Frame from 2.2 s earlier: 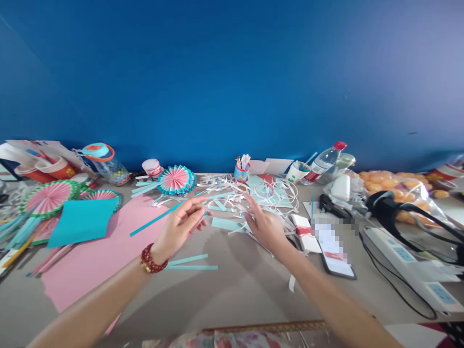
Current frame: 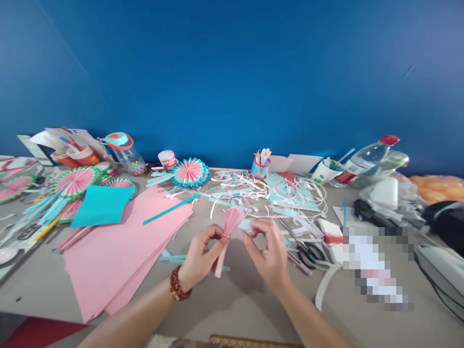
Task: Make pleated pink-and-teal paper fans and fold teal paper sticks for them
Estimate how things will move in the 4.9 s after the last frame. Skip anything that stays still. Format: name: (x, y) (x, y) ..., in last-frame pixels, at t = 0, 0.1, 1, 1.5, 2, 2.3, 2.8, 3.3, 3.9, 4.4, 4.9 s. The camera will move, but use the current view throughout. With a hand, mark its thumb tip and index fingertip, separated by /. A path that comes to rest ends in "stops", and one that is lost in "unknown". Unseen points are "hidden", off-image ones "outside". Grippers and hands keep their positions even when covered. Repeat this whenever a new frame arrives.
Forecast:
white tape backing strip: hidden hidden hidden hidden (263, 222) (252, 222) hidden hidden hidden hidden hidden
right hand: (243, 235)/(244, 227) (240, 242)/(234, 239) (237, 243)/(230, 242) (239, 244)/(233, 246) (286, 212)/(282, 212) (260, 220)/(257, 219) (235, 241)/(236, 240) (236, 240)/(236, 238) (238, 240)/(235, 240) (234, 242)/(231, 241) (234, 244)/(234, 239)

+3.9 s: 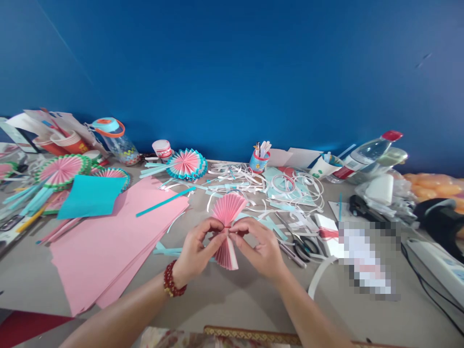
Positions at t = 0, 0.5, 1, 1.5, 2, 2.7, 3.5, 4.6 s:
pleated pink-and-teal paper fan: (226, 229) (225, 230) (227, 227) (229, 231) (219, 251) (224, 235) (224, 237) (219, 238)
left hand: (222, 233)/(223, 232) (222, 230)/(223, 236) (224, 232)/(227, 232) (205, 227)/(209, 203) (219, 249)/(222, 251) (221, 237)/(223, 242) (219, 240)/(223, 245) (218, 237)/(218, 244)
right hand: (235, 234)/(232, 234) (232, 236)/(228, 235) (231, 238)/(232, 232) (239, 242)/(235, 231) (237, 248)/(225, 251) (234, 236)/(228, 235) (234, 238)/(225, 238) (254, 225)/(253, 227)

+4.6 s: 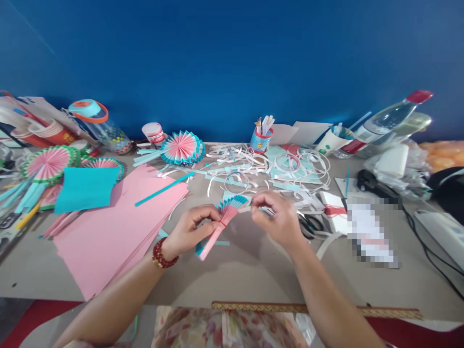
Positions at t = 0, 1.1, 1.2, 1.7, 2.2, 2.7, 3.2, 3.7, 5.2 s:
pleated pink-and-teal paper fan: (221, 223) (223, 213) (223, 215) (222, 214) (221, 214) (223, 214) (225, 216) (228, 222) (226, 225)
left hand: (220, 223)/(220, 229) (220, 214)/(219, 214) (220, 215)/(219, 215) (221, 213)/(217, 216) (220, 214)/(216, 217) (222, 215)/(218, 217) (222, 217)/(218, 220) (224, 222)/(220, 223) (224, 223)/(218, 224)
right hand: (257, 208)/(257, 210) (235, 225)/(232, 220) (235, 226)/(232, 221) (234, 230)/(228, 222) (234, 235)/(228, 224) (233, 233)/(227, 231) (238, 234)/(231, 232) (238, 237)/(232, 234) (230, 235)/(228, 229)

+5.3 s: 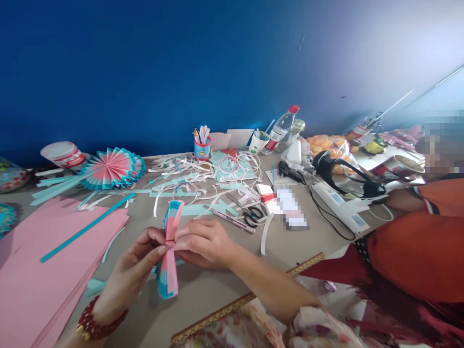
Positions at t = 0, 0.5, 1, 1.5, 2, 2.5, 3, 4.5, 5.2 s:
pleated pink-and-teal paper fan: (170, 245) (170, 245) (170, 244) (170, 244) (169, 245) (171, 243) (168, 245) (148, 236) (150, 251)
left hand: (166, 244)/(163, 247) (166, 244)/(163, 246) (165, 244)/(163, 244) (165, 244)/(163, 244) (165, 246)/(162, 245) (164, 246)/(163, 245) (163, 250)/(162, 248) (150, 236)/(147, 236) (151, 254)/(149, 243)
right hand: (174, 254)/(174, 248) (175, 251)/(174, 246) (175, 251)/(174, 246) (175, 252)/(173, 247) (174, 251)/(174, 247) (178, 248)/(174, 248) (180, 247)/(175, 251) (185, 263)/(167, 271) (200, 252)/(175, 264)

